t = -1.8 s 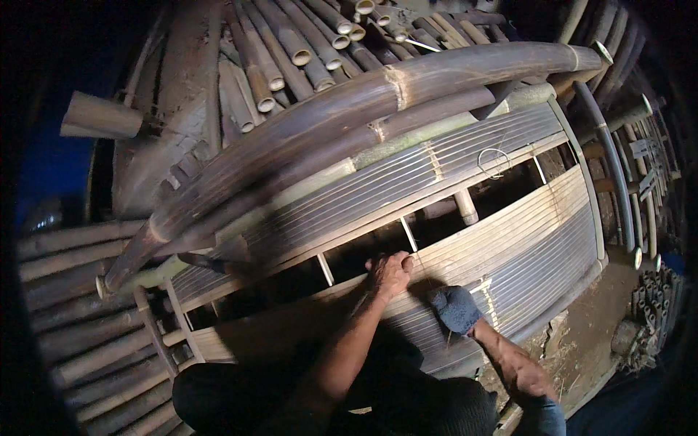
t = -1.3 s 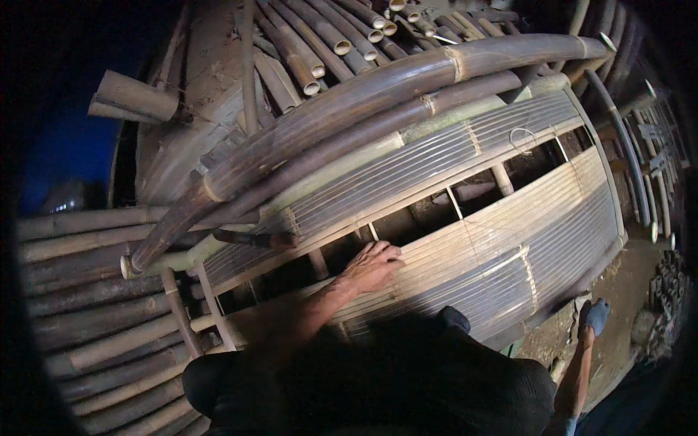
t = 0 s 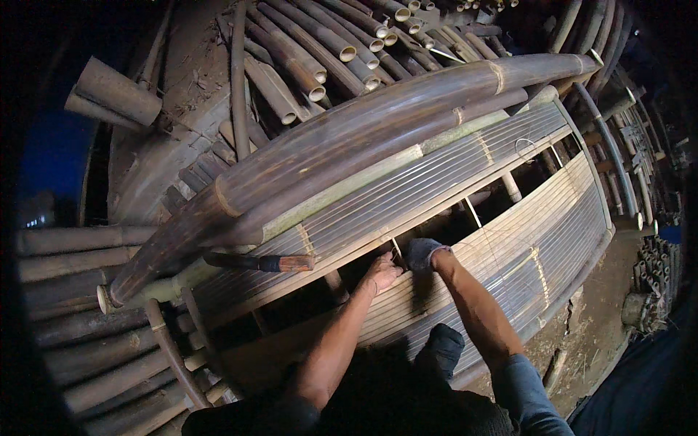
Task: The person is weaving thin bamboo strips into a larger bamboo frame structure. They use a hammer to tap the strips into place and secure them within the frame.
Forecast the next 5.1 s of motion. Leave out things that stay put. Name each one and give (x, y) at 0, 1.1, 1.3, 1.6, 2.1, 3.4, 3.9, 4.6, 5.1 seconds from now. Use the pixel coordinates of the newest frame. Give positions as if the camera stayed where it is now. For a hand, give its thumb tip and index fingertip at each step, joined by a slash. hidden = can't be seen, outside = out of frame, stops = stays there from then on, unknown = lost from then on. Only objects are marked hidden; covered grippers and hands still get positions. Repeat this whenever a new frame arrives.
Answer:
thin binding strand: hidden hidden hidden hidden hidden hidden (278, 324) (305, 336) (304, 339)
thin binding strand: (400, 259) (474, 299) (447, 287) (419, 272) (418, 287) hidden hidden hidden hidden
left hand: (398, 269)/(396, 261) (399, 263)/(392, 269) (402, 273)/(393, 275) (403, 275)/(396, 278) (410, 288)/(399, 267) (279, 310)/(282, 303) (281, 344)/(284, 335) (285, 356)/(284, 332) (292, 350)/(292, 346)
right hand: (411, 263)/(412, 262) (633, 380)/(638, 376) (598, 346)/(607, 333) (423, 287)/(430, 278) (436, 304)/(431, 301) (503, 286)/(504, 278) (486, 296)/(487, 274) (323, 354)/(326, 343) (331, 358)/(339, 343)

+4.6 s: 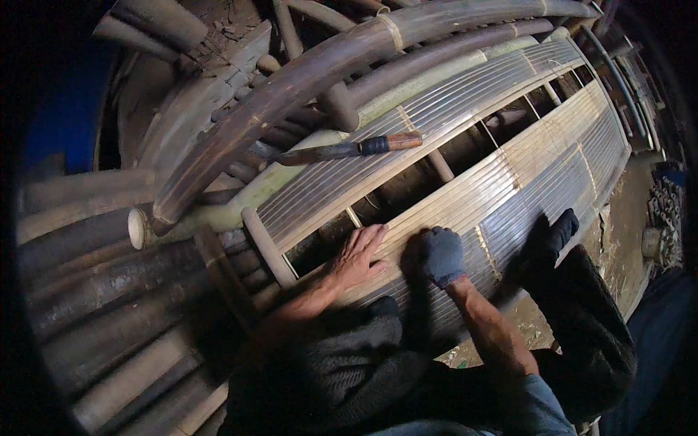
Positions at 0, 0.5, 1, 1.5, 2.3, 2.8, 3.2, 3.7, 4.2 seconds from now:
thin binding strand: (401, 235) (410, 231) (411, 198) (362, 218) (460, 239) (385, 206) (409, 204) (369, 260) hidden
left hand: (383, 263)/(384, 228) (392, 252)/(392, 247) (348, 233)/(348, 232) (353, 236)/(354, 232) (426, 289)/(423, 286) (331, 210)/(341, 212) (358, 216)/(357, 217) (362, 240)/(360, 240) (333, 244)/(319, 230)
right hand: (424, 251)/(426, 238) (447, 241)/(453, 222) (476, 167)/(479, 163) (378, 225)/(377, 218) (573, 174)/(574, 172) (426, 202)/(425, 206) (471, 181)/(445, 184) (380, 300)/(386, 299) (426, 193)/(424, 198)

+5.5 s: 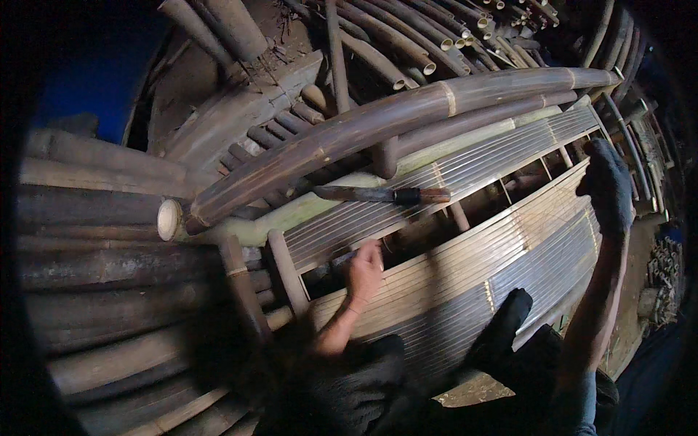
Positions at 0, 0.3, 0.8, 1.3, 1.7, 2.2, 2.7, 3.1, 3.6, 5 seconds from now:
thin binding strand: (469, 204) (389, 240) (380, 261) (443, 294) (409, 278) (387, 281) (406, 284) (396, 297) hidden hidden
left hand: (377, 252)/(377, 245) (352, 280)/(358, 274) (371, 271)/(372, 272) (369, 267)/(366, 273) (377, 280)/(373, 281) (378, 280)/(375, 271) (379, 281)/(376, 271) (381, 285)/(376, 268) (403, 349)/(410, 340) (488, 215)/(483, 213)
right hand: (589, 160)/(584, 151) (442, 234)/(444, 233) (390, 265)/(391, 247) (589, 316)/(591, 309) (443, 289)/(441, 269) (398, 305)/(390, 290) (430, 293)/(434, 292) (420, 316)/(424, 318) (567, 258)/(568, 251) (497, 205)/(495, 205)

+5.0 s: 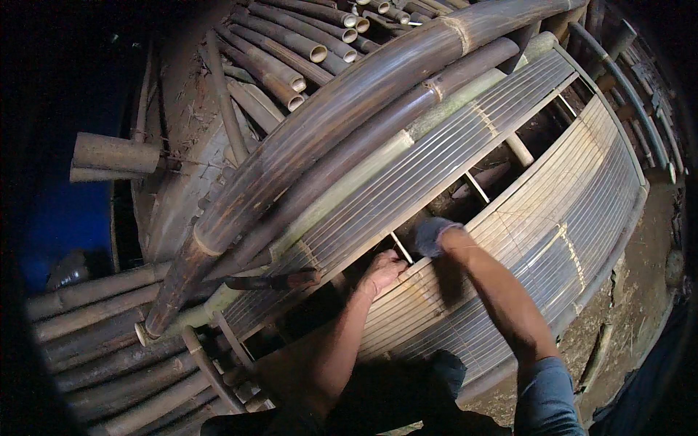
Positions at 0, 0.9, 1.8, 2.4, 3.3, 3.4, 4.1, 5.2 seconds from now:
thin binding strand: (414, 251) (478, 285) (431, 282) (433, 296) hidden hidden hidden hidden
thin binding strand: hidden hidden hidden hidden (533, 215) (539, 215) (537, 223) (491, 205)
left hand: (405, 262)/(405, 255) (405, 264)/(399, 268) (412, 275)/(406, 266) (412, 272)/(408, 265) (486, 230)/(490, 214) (493, 225)/(497, 211) (526, 219)/(521, 214) (487, 204)/(485, 208)
right hand: (416, 247)/(420, 243) (629, 331)/(626, 325) (435, 300)/(440, 295) (444, 317)/(446, 317) (603, 323)/(611, 313) (596, 320)/(606, 309) (534, 238)/(542, 208) (503, 209)/(499, 196)

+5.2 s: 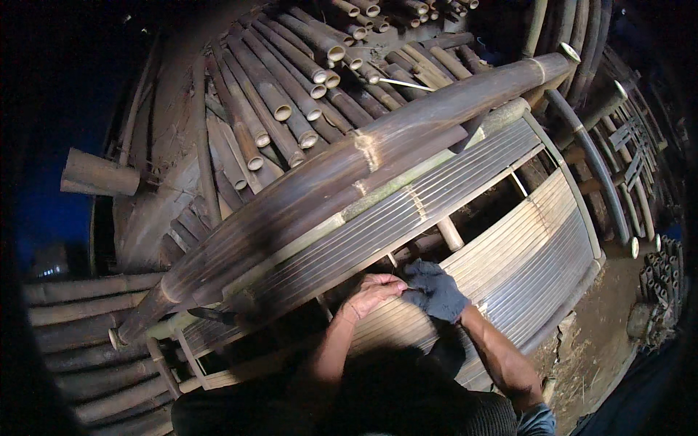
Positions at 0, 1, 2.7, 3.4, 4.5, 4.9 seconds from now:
thin binding strand: hidden hidden hidden (537, 210) (505, 198) (520, 198)
left hand: (403, 285)/(403, 286) (406, 291)/(401, 291) (448, 173)/(447, 142) (422, 142)/(412, 95) (496, 207)/(495, 203) (517, 198)/(515, 202)
right hand: (415, 294)/(415, 280) (424, 295)/(428, 290) (543, 327)/(547, 319) (545, 227)/(549, 223) (524, 185)/(522, 186) (531, 190)/(527, 187)

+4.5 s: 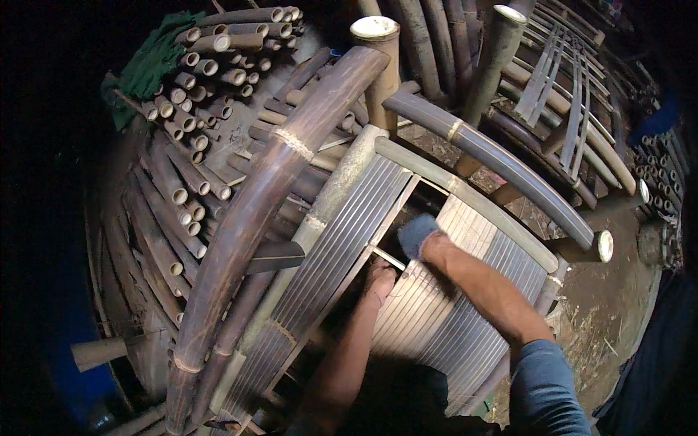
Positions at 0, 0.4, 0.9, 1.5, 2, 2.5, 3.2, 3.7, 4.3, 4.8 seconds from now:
long pale bamboo slat: (284, 368) (284, 368) (284, 368) (284, 368) (284, 368) (284, 368) (284, 368) (289, 365) (315, 378) (313, 376)
thin binding strand: (397, 259) (396, 274) (491, 275) (424, 271) (417, 271) (421, 275) (432, 277) hidden hidden (453, 274)
left hand: (394, 269)/(393, 263) (393, 275)/(397, 275) (400, 270)/(398, 281) (403, 280)/(400, 285) (407, 277)/(397, 270) (410, 276)/(407, 276) (410, 277)/(403, 273) (322, 328)/(312, 314) (346, 346)/(344, 339) (359, 335)/(349, 323)
right hand: (411, 238)/(413, 237) (402, 266)/(400, 258) (624, 283)/(626, 275) (412, 232)/(431, 235) (425, 270)/(430, 256) (439, 279)/(436, 274) (450, 309)/(458, 309) (421, 242)/(424, 238) (405, 237)/(413, 237) (541, 259)/(536, 258)

